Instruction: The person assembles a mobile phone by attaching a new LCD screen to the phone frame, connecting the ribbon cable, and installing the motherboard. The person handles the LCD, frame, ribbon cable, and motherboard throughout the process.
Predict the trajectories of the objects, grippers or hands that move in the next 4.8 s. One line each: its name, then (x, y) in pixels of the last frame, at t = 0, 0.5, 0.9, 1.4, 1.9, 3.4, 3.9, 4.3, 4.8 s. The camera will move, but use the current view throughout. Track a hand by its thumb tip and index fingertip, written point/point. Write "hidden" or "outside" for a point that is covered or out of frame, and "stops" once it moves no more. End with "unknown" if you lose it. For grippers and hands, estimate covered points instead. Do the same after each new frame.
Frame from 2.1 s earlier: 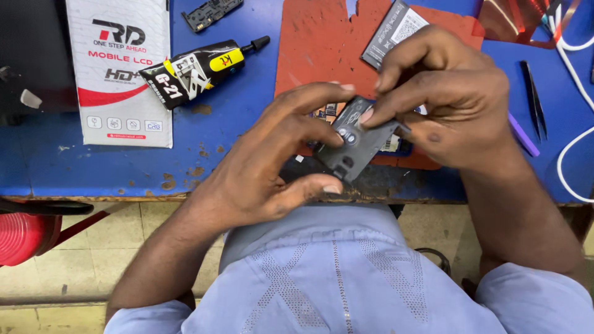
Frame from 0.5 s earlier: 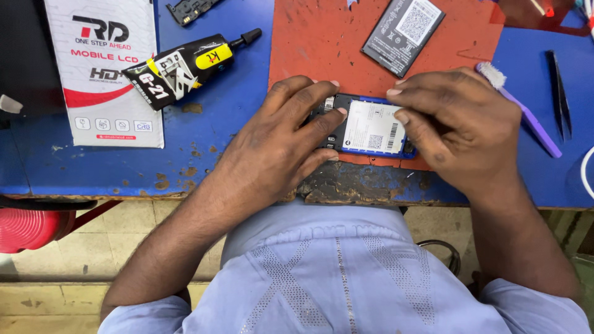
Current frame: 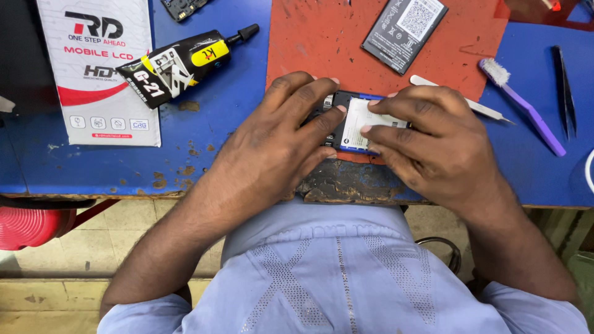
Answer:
black plastic motherboard cover: (329, 119) (331, 118) (330, 124) (327, 128) (320, 125) (300, 146) (297, 148) (297, 145) (301, 127)
blue phone frame with motherboard: (355, 123) (355, 123) (354, 126) (349, 134) (347, 130) (320, 144) (312, 145) (312, 142) (314, 147)
left hand: (330, 161)/(340, 113) (330, 157)/(339, 110) (333, 157)/(340, 87) (329, 159)/(338, 72) (317, 152)/(327, 68) (317, 148)/(327, 127) (304, 145)/(324, 127) (315, 144)/(323, 120) (306, 136)/(311, 112)
right hand: (370, 147)/(368, 133) (355, 158)/(359, 145) (355, 161)/(356, 131) (336, 156)/(350, 112) (329, 156)/(346, 86) (329, 149)/(335, 137) (316, 148)/(324, 141) (322, 148)/(327, 134) (343, 139)/(349, 112)

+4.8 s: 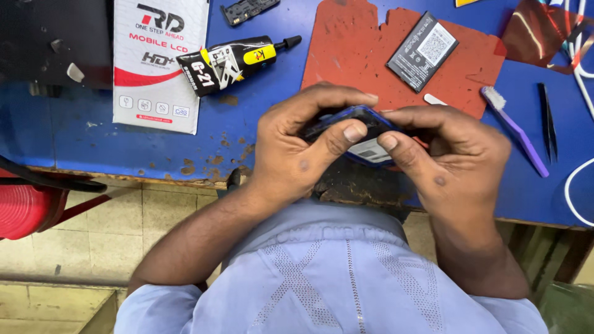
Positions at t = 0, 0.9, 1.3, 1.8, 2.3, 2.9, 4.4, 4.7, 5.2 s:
black plastic motherboard cover: (351, 122) (342, 120) (341, 123) (337, 122) (345, 95) (362, 117) (415, 114) stops
blue phone frame with motherboard: (362, 139) (347, 147) (345, 148) (344, 145) (348, 132) (349, 146) (345, 158) (346, 171) (343, 179)
left hand: (359, 128)/(362, 109) (360, 114)/(374, 81) (359, 117)/(372, 82) (357, 118)/(367, 81) (321, 93)/(357, 47) (322, 104)/(383, 74) (361, 126)/(375, 89) (361, 134)/(382, 100) (354, 137)/(386, 106)
right hand: (386, 135)/(393, 113) (380, 124)/(383, 109) (378, 126)/(381, 113) (382, 134)/(386, 123) (379, 132)/(379, 107) (355, 145)/(393, 86) (408, 137)/(410, 120) (399, 143)/(399, 127) (392, 156)/(396, 137)

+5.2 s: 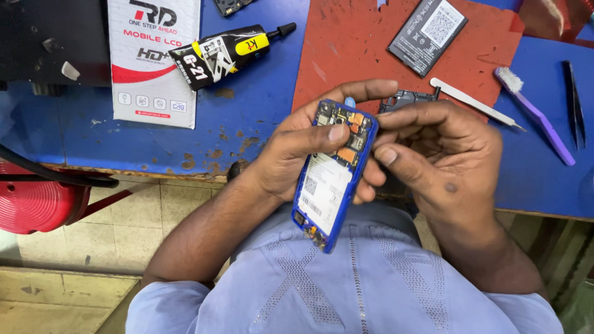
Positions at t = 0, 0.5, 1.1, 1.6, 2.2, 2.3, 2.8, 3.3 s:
blue phone frame with motherboard: (334, 173) (331, 186) (339, 168) (344, 155) (345, 154) (345, 154) (340, 141) (341, 126)
left hand: (341, 128)/(383, 93) (338, 144)/(390, 105) (350, 134)/(371, 81) (299, 107)/(357, 70) (322, 102)/(357, 69) (341, 114)/(357, 69) (352, 116)/(347, 67) (349, 110)/(339, 68)
right hand: (388, 148)/(392, 126) (380, 158)/(387, 137) (390, 131)/(395, 111) (360, 153)/(399, 106) (398, 136)/(412, 108) (399, 133)/(413, 107) (498, 88)/(508, 82) (451, 133)/(462, 129)

